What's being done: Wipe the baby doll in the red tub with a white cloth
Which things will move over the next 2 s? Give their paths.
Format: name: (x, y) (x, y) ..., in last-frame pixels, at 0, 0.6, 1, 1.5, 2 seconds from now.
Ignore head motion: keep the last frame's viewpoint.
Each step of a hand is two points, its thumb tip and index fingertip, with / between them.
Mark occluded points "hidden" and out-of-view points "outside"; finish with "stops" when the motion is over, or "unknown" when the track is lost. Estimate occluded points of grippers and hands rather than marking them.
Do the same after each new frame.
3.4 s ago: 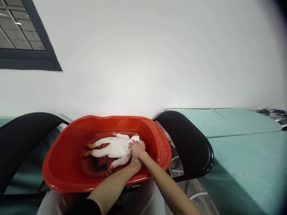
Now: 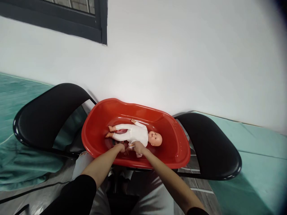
white cloth: (132, 146) (144, 126) (138, 158) (139, 159) (141, 160)
right hand: (136, 147)/(134, 147) (146, 132)/(143, 129) (141, 160)/(142, 163) stops

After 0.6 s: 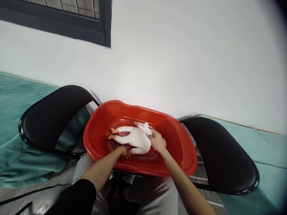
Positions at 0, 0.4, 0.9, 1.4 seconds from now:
white cloth: (147, 129) (141, 162) (141, 164) (144, 165)
right hand: (149, 135)/(145, 132) (144, 165)/(144, 168) stops

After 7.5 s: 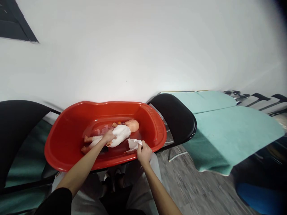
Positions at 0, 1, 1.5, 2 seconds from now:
white cloth: (134, 145) (134, 145) (135, 144) (122, 140)
left hand: (116, 138)/(115, 131) (115, 141)/(118, 133) (128, 145)/(126, 136) (103, 127)/(103, 130)
right hand: (141, 143)/(139, 146) (140, 144)/(139, 146) (139, 139)/(136, 140) (140, 121)/(139, 124)

